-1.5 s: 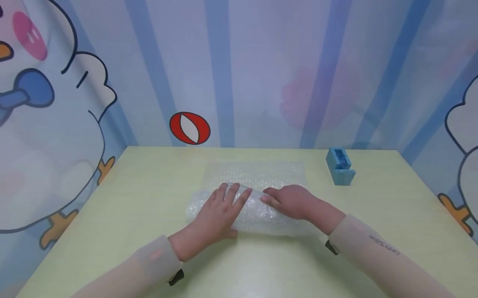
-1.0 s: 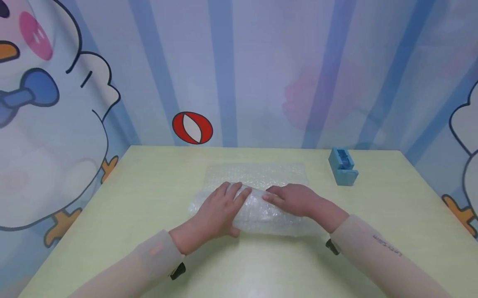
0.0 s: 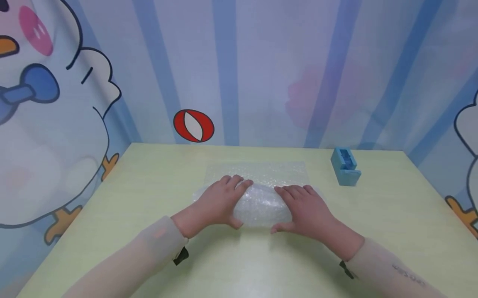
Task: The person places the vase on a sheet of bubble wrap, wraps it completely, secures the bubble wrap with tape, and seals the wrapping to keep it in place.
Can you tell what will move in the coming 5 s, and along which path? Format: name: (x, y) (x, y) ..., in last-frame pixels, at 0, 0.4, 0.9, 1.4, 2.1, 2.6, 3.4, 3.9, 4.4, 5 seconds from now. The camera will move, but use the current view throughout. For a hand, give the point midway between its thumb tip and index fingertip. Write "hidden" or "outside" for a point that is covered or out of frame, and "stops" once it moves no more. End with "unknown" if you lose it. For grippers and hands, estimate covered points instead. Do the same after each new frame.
left hand: (247, 200) (247, 199) (246, 198) (246, 197) (246, 194) (244, 196) (242, 194) (240, 190) (241, 190) (241, 186)
right hand: (272, 205) (273, 205) (275, 203) (274, 202) (274, 199) (272, 202) (268, 198) (268, 192) (267, 191) (270, 186)

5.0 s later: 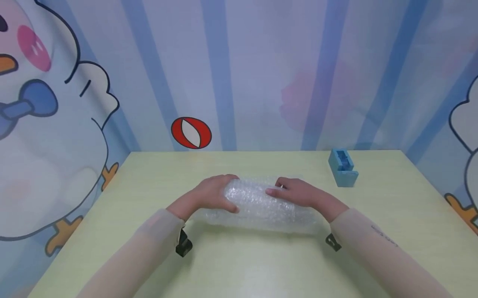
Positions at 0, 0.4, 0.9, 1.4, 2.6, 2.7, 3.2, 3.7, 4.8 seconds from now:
left hand: (239, 191) (239, 189) (239, 187) (239, 187) (239, 184) (240, 182) (239, 182) (239, 177) (236, 177)

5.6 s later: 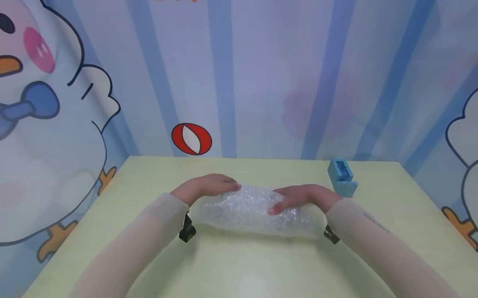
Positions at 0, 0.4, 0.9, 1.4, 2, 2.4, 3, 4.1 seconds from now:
left hand: (240, 182) (246, 207) (243, 202) (243, 203) (243, 202) (243, 202) (244, 201) (248, 193)
right hand: (265, 198) (264, 199) (269, 194) (269, 189) (270, 192) (266, 205) (265, 207) (266, 201)

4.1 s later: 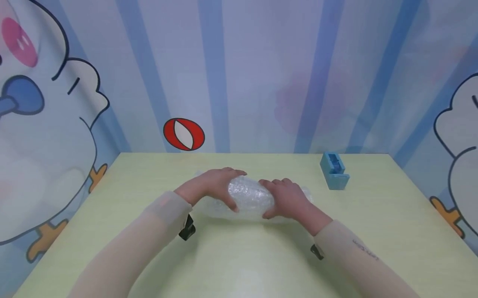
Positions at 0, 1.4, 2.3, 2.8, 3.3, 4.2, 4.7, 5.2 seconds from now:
left hand: (242, 188) (242, 192) (240, 190) (241, 192) (241, 202) (242, 195) (244, 192) (245, 192)
right hand: (260, 196) (261, 188) (260, 186) (260, 187) (261, 201) (261, 199) (260, 205) (265, 201)

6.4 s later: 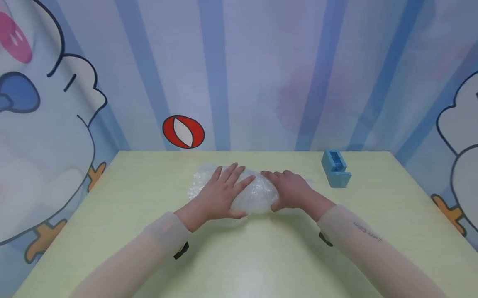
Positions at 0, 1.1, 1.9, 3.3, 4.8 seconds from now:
left hand: (249, 191) (241, 191) (244, 188) (241, 193) (235, 183)

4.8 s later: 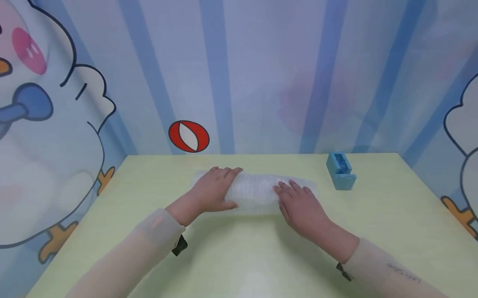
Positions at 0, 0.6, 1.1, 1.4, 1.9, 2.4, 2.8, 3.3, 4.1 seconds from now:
left hand: (239, 186) (240, 182) (239, 182) (238, 194) (237, 190) (239, 189) (242, 190) (245, 190) (246, 195)
right hand: (275, 192) (278, 193) (277, 191) (276, 194) (276, 190) (279, 184) (279, 180) (277, 174) (278, 172)

